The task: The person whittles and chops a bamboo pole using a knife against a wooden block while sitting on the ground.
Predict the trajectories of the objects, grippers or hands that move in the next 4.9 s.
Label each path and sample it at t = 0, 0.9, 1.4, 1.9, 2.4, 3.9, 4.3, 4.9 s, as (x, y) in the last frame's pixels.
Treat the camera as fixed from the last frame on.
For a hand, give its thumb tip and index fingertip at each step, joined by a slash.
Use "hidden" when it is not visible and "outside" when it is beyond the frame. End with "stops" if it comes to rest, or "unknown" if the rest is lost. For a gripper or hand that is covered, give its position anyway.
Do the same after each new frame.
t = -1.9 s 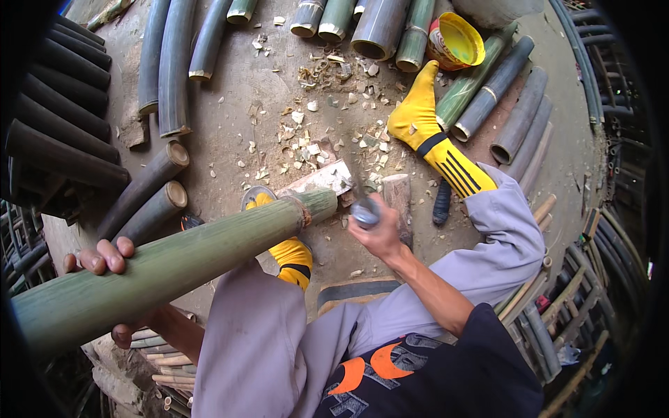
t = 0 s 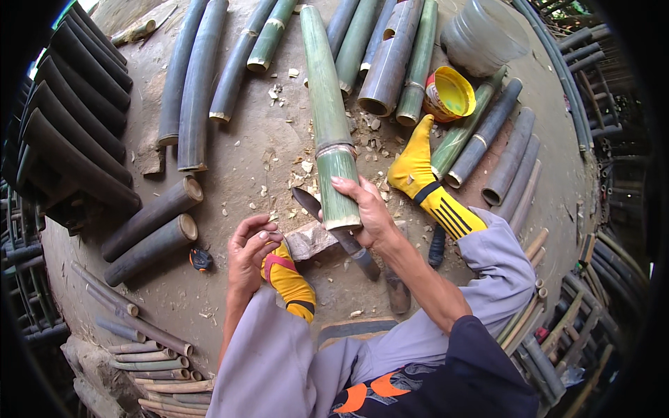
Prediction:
pale green bamboo pole: (329, 117) (299, 51) stops
long knife with grey handle: (334, 230) (334, 230) (331, 228) (452, 159) (563, 177) (587, 188) (413, 187) (348, 199)
dark green bamboo pole: (466, 125) (466, 125) (466, 125) (466, 125) (466, 125) hidden hidden (204, 254)
left hand: (265, 233)/(266, 218) (246, 243)/(245, 235) (254, 243)/(250, 237) (248, 238)/(241, 227) (435, 182)/(426, 159) unknown
right hand: (337, 178)/(332, 173) (336, 139)/(343, 119) (355, 268)/(363, 247) (433, 223)/(441, 202) (541, 189)/(542, 179) (547, 195)/(556, 183) (410, 255)/(419, 228) (361, 267)/(374, 247)

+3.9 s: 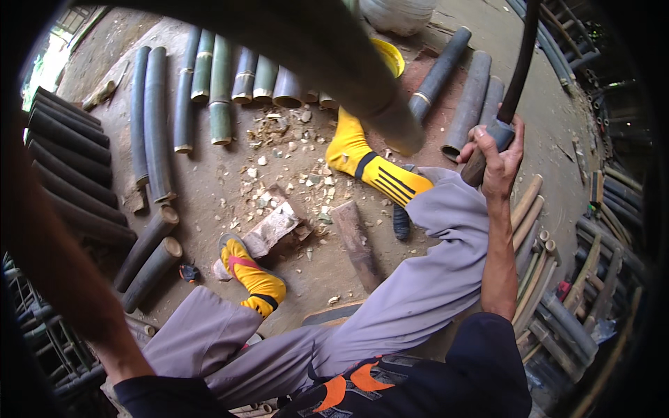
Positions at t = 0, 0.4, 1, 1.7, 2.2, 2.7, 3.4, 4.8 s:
long knife with grey handle: (512, 96) (304, 166) (270, 193) (266, 206) (271, 205) (270, 200) (279, 220) (272, 209)
right hand: (481, 128)/(496, 112) (339, 232)/(345, 204) (305, 253)/(314, 232) (300, 246)/(308, 233) (302, 245)/(312, 231) (305, 252)/(313, 234) (298, 247)/(305, 235) (305, 250)/(311, 237)

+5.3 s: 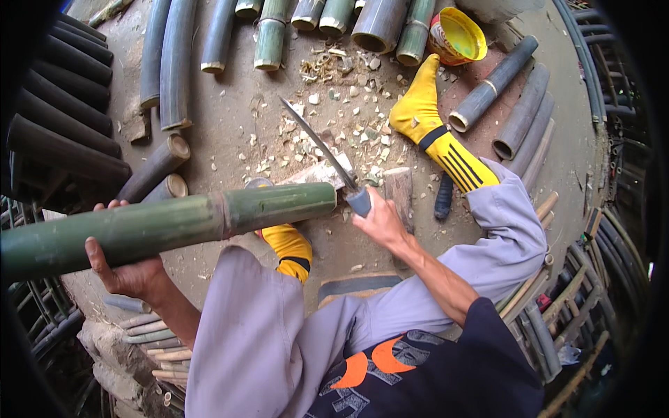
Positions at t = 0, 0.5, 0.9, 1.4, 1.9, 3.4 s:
long knife with grey handle: (328, 155) (333, 143) (330, 147) (333, 141) (373, 123) (320, 155)
dark green bamboo pole: (172, 224) (180, 232) (181, 236) (178, 229) (179, 234) (179, 237)
left hand: (94, 251)/(96, 207) (100, 275)/(81, 229) (106, 287)/(82, 230) (93, 259)/(99, 217) (102, 280)/(83, 230) (103, 289)/(76, 238)

